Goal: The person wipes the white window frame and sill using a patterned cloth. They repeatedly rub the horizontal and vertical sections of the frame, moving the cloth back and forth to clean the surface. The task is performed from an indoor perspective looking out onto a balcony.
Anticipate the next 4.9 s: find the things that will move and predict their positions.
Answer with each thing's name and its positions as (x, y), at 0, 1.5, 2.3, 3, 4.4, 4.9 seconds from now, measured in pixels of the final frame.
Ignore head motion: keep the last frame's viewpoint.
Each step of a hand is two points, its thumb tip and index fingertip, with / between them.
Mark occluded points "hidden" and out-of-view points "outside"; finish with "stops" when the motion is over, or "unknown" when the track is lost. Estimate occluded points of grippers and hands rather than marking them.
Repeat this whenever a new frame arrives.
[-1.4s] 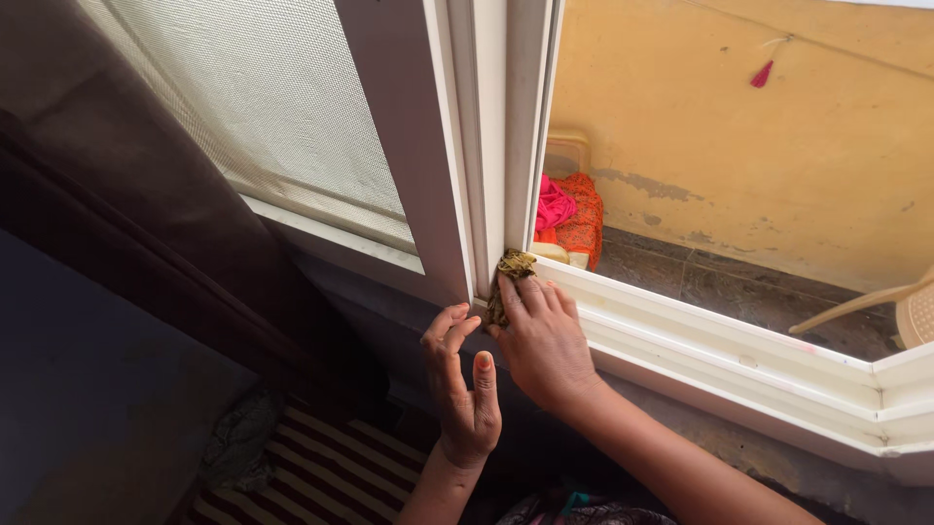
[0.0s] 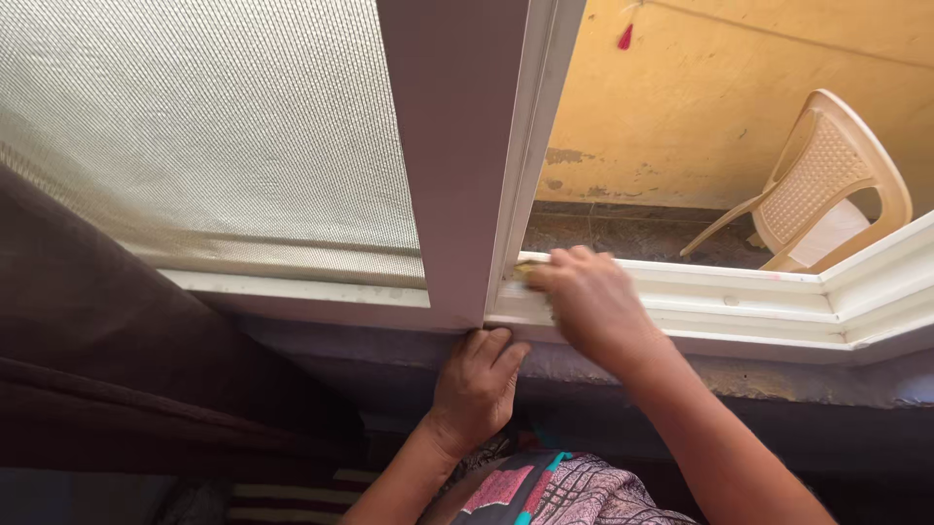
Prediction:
yellow and black patterned cloth: (528, 271) (661, 285) (685, 296) (806, 305) (812, 334) (786, 327)
left hand: (515, 370)/(524, 346) (563, 338)/(573, 304) (557, 344)/(567, 306) stops
right hand: (563, 299)/(551, 288) (663, 300)/(672, 307) (795, 292)/(789, 278) (886, 282)/(885, 281) (866, 293)/(880, 286) (866, 318)/(872, 303)

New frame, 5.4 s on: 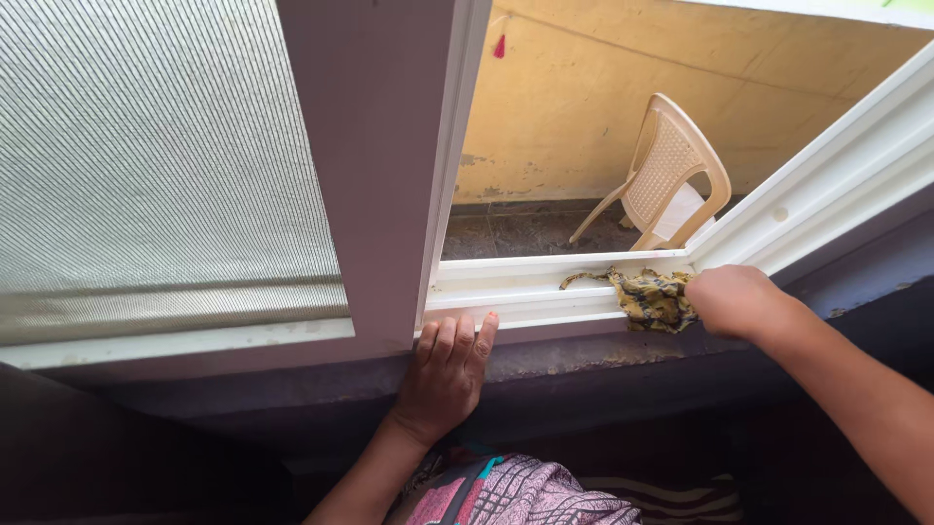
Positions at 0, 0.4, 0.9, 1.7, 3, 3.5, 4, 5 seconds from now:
yellow and black patterned cloth: (655, 299) (639, 307) (477, 313) (448, 307) (482, 276) (537, 284) (465, 288) (544, 273)
left hand: (481, 354)/(488, 314) (483, 358)/(487, 319) (477, 367)/(475, 346) (460, 397)/(458, 367) (487, 394)/(478, 357) (493, 397)/(481, 356) (495, 393)/(483, 353) (544, 291)/(510, 279)
right hand: (722, 312)/(718, 313) (674, 330)/(665, 319) (506, 323)/(507, 319) (468, 319)/(464, 293) (461, 335)/(461, 306) (536, 291)/(547, 284) (481, 299)/(482, 295) (581, 286)/(569, 259)

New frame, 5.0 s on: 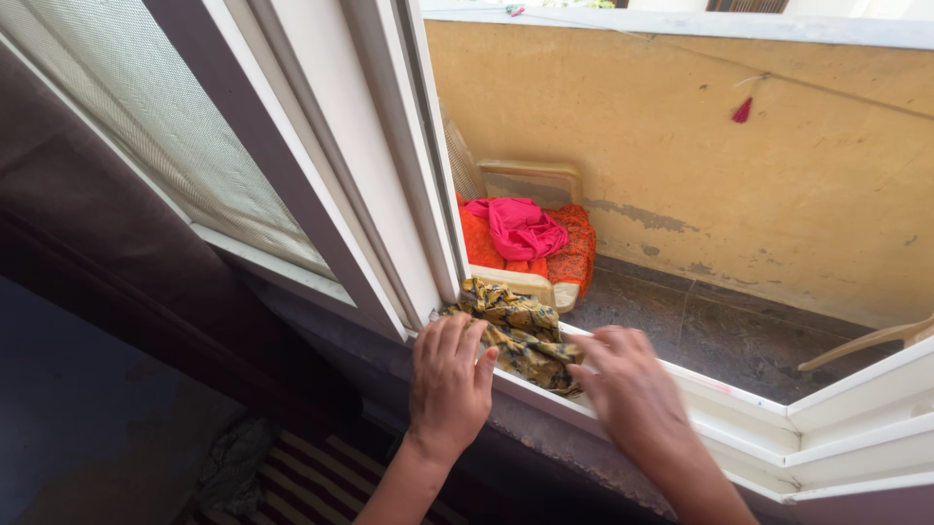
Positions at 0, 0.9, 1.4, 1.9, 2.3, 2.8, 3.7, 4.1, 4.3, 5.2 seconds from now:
yellow and black patterned cloth: (515, 331) (469, 326) (610, 387) (515, 321) (648, 372) (503, 323) (583, 351) (730, 419) (727, 418) (616, 376)
left hand: (499, 346)/(482, 321) (461, 346)/(441, 336) (636, 448)/(611, 435) (510, 338)/(483, 317) (674, 440)/(656, 415) (499, 353)/(484, 334) (481, 373)/(483, 339) (476, 378)/(482, 334) (475, 377)/(482, 331) (467, 380)/(475, 333)
right hand: (569, 369)/(575, 337) (608, 369)/(610, 346) (648, 369)/(643, 351) (674, 368)/(670, 354) (692, 364)/(688, 353) (708, 359)/(701, 349) (622, 370)/(615, 362) (740, 449)/(752, 455) (737, 441)/(745, 448) (668, 400)/(686, 389)

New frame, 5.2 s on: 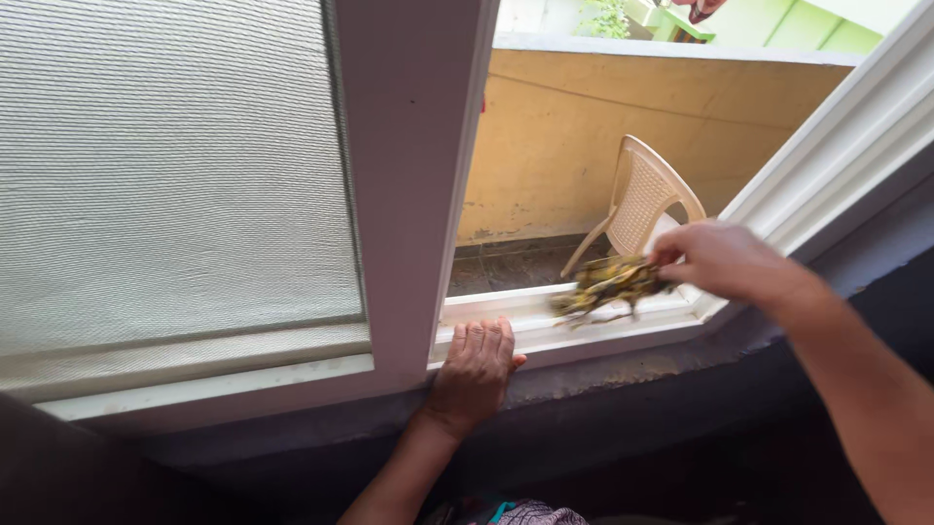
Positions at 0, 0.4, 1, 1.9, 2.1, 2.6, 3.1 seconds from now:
yellow and black patterned cloth: (613, 286) (667, 295) (640, 296) (603, 302) (564, 279) (524, 294) (622, 276)
left hand: (525, 356)/(500, 318) (524, 357)/(505, 315) (496, 390)/(488, 355) (484, 399)/(478, 377) (485, 397)/(478, 375) (483, 395)/(477, 376) (481, 383)/(472, 370)
right hand: (663, 275)/(661, 265) (706, 312)/(699, 311) (655, 326)/(650, 326) (650, 289)/(659, 295) (567, 245)/(569, 251) (569, 303)/(561, 310) (649, 290)/(646, 288)

